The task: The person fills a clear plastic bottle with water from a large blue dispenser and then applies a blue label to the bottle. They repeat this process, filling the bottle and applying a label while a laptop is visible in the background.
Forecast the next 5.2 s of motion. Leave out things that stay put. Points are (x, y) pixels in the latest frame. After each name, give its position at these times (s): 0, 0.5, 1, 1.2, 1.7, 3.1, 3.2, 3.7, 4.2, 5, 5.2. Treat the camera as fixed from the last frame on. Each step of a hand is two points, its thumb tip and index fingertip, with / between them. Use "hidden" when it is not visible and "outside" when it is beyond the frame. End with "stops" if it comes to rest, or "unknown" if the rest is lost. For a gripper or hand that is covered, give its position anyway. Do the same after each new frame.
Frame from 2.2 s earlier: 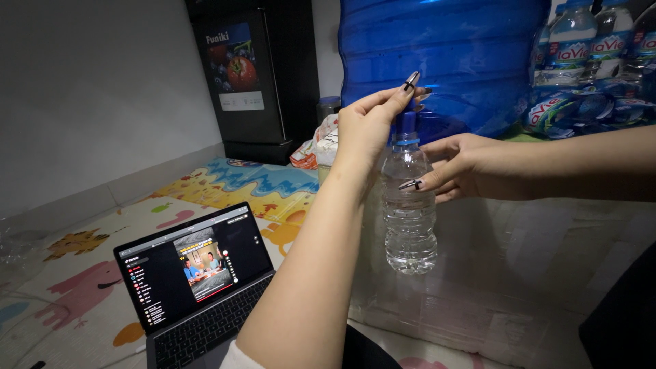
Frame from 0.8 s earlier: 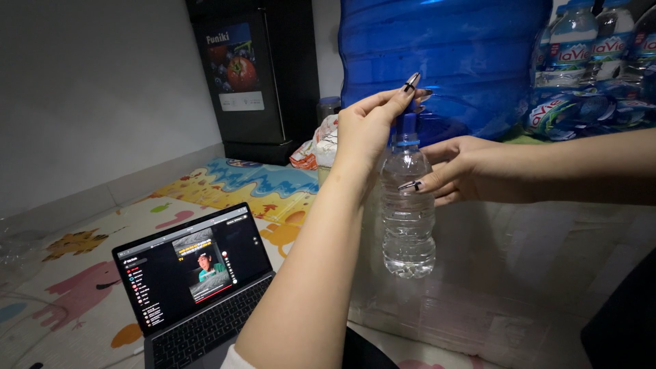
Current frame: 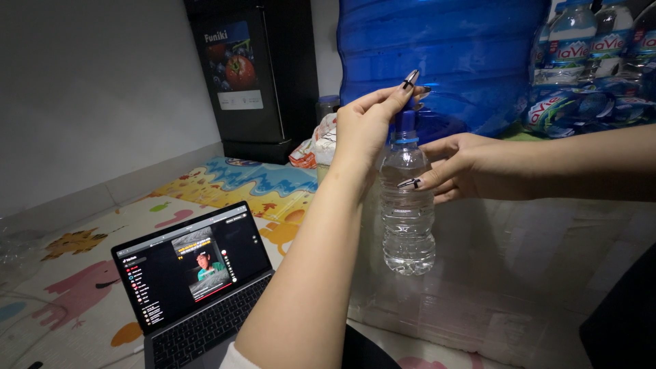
clear plastic bottle: (407, 206) (407, 205) (408, 206) (408, 206) (407, 207) (444, 218) (468, 214) (627, 204) outside outside outside
blue bottle cap: hidden hidden hidden hidden hidden (626, 131) (626, 131) (649, 132) outside outside outside
left hand: (420, 81)/(419, 83) (422, 80)/(419, 80) (418, 82)/(418, 84) (420, 81)/(420, 84) (418, 82)/(416, 84) (345, 8)/outside outside outside outside outside outside
right hand: (408, 186)/(393, 158) (406, 186)/(395, 155) (410, 187)/(393, 159) (408, 186)/(390, 160) (407, 188)/(390, 158) (460, 199)/(422, 173) (487, 199)/(441, 174) outside/(583, 154) outside outside/(641, 169) outside/(625, 167)

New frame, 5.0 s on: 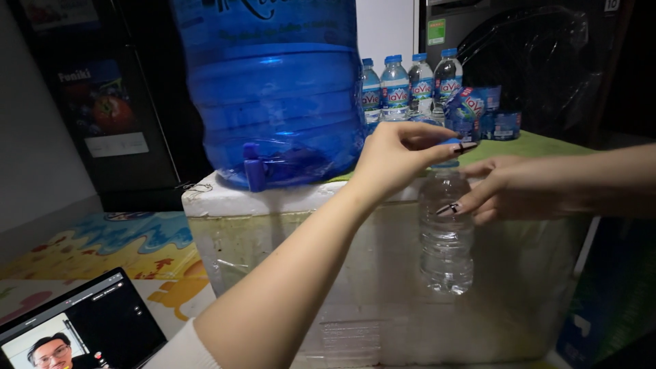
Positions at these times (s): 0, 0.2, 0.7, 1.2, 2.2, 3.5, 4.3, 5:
clear plastic bottle: (446, 228) (434, 227) (416, 230) (403, 229) (414, 228) (414, 215) (412, 209) (423, 222)
blue bottle cap: (447, 147) (432, 142) (409, 157) (393, 148) (409, 147) (411, 138) (415, 123) (410, 127)
blue plastic bottle label: hidden hidden hidden hidden hidden (388, 135) (345, 178) (332, 168)
left hand: (456, 148)/(457, 138) (436, 151)/(437, 148) (420, 157)/(416, 155) (407, 142)/(402, 134) (414, 135)/(410, 165) (368, 138)/(371, 136) (321, 184)/(307, 169) (330, 182)/(330, 164)
right hand: (458, 210)/(425, 190) (443, 208)/(415, 190) (421, 212)/(397, 194) (406, 202)/(379, 189) (425, 200)/(398, 179) (429, 184)/(424, 129) (440, 174)/(406, 162) (450, 185)/(426, 172)

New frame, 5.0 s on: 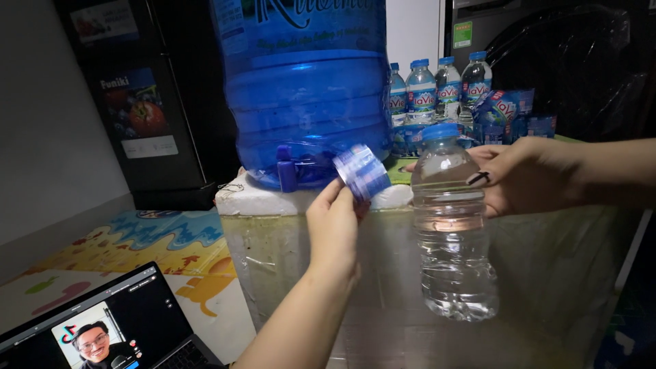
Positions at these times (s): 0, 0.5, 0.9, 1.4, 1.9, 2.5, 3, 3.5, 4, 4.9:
clear plastic bottle: (452, 225) (445, 233) (446, 237) (451, 243) (452, 246) (471, 253) (472, 250) (477, 245) (445, 215) (381, 188)
blue bottle cap: (440, 131) (430, 141) (430, 146) (429, 149) (428, 149) (431, 153) (437, 147) (442, 140) (437, 123) (370, 104)
blue plastic bottle label: (362, 171) (374, 166) (381, 181) (387, 199) (384, 198) (382, 211) (383, 205) (392, 214) (404, 180) (444, 177)
left hand: (360, 184)/(359, 167) (379, 199)/(380, 176) (377, 219)/(388, 191) (322, 188)/(340, 198) (373, 174)/(386, 170) (370, 187)/(368, 192) (350, 190)/(351, 193) (308, 185)/(331, 189) (440, 194)/(386, 216) (403, 212)/(393, 184)
right hand: (481, 189)/(455, 176) (468, 194)/(401, 161) (473, 196)/(423, 180) (473, 198)/(454, 184) (474, 204)/(458, 190) (485, 198)/(491, 196) (494, 194)/(493, 187) (504, 189)/(502, 184) (472, 175)/(435, 178) (459, 140)/(432, 119)

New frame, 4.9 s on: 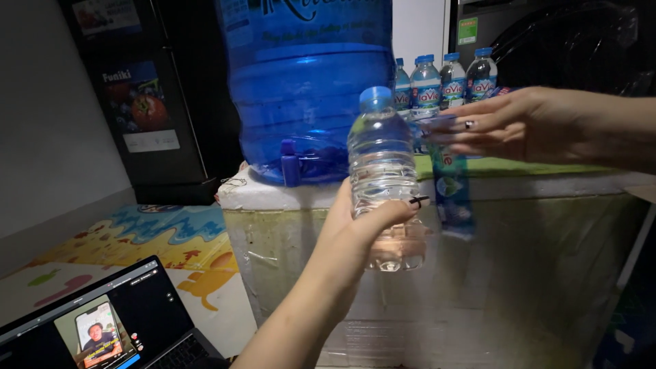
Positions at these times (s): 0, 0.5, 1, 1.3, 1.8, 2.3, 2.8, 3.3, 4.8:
clear plastic bottle: (385, 182) (393, 196) (419, 202) (419, 205) (420, 206) (420, 206) (418, 195) (433, 173) (452, 143)
blue bottle cap: (375, 96) (385, 120) (416, 123) (415, 125) (416, 125) (417, 126) (404, 115) (414, 94) (435, 63)
blue plastic bottle label: (449, 172) (443, 167) (445, 189) (442, 189) (442, 190) (438, 187) (418, 167) (432, 145) (443, 119)
left hand: (409, 207)/(397, 179) (362, 167)/(395, 159) (430, 186)/(418, 186) (410, 178)/(417, 181) (398, 181)/(417, 188) (400, 185)/(416, 185) (386, 172)/(411, 170) (410, 152)/(418, 157) (423, 152)/(394, 129)
right hand: (466, 135)/(437, 113) (463, 148)/(455, 158) (451, 169)/(458, 182) (451, 170)/(460, 182) (451, 171)/(458, 181) (452, 167)/(459, 178) (452, 145)/(453, 153) (458, 142)/(434, 168) (476, 119)/(443, 124)

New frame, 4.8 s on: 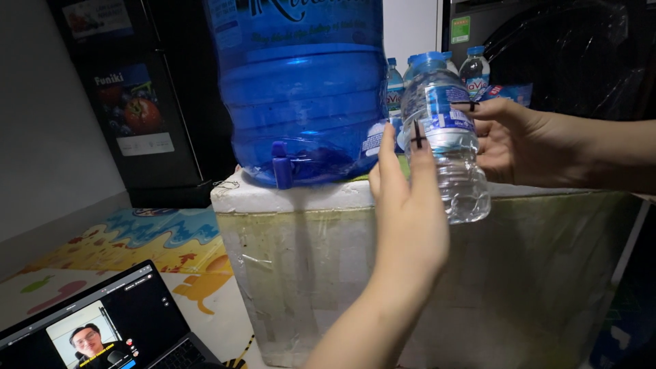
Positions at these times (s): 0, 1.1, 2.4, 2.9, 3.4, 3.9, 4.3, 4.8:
clear plastic bottle: (445, 141) (441, 181) (444, 190) (442, 193) (435, 191) (427, 193) (418, 191) (418, 186)
blue bottle cap: (426, 62) (406, 99) (401, 104) stops
blue plastic bottle label: (436, 118) (423, 153) (421, 163) (425, 166) (423, 166) (418, 170) (415, 169) (412, 160)
left hand: (415, 151)/(387, 129) (381, 155)/(385, 132) (403, 144)/(401, 136) (404, 138)/(400, 136) (408, 133)/(405, 133) (412, 139)/(406, 144) (410, 145)/(393, 129) (416, 145)/(416, 137)
right hand: (468, 117)/(436, 122) (457, 142)/(435, 160) (461, 152)/(471, 161) (455, 155)/(458, 163) (450, 155)/(414, 162) (439, 164)/(460, 171) (436, 163)/(417, 167) (441, 161)/(421, 165)

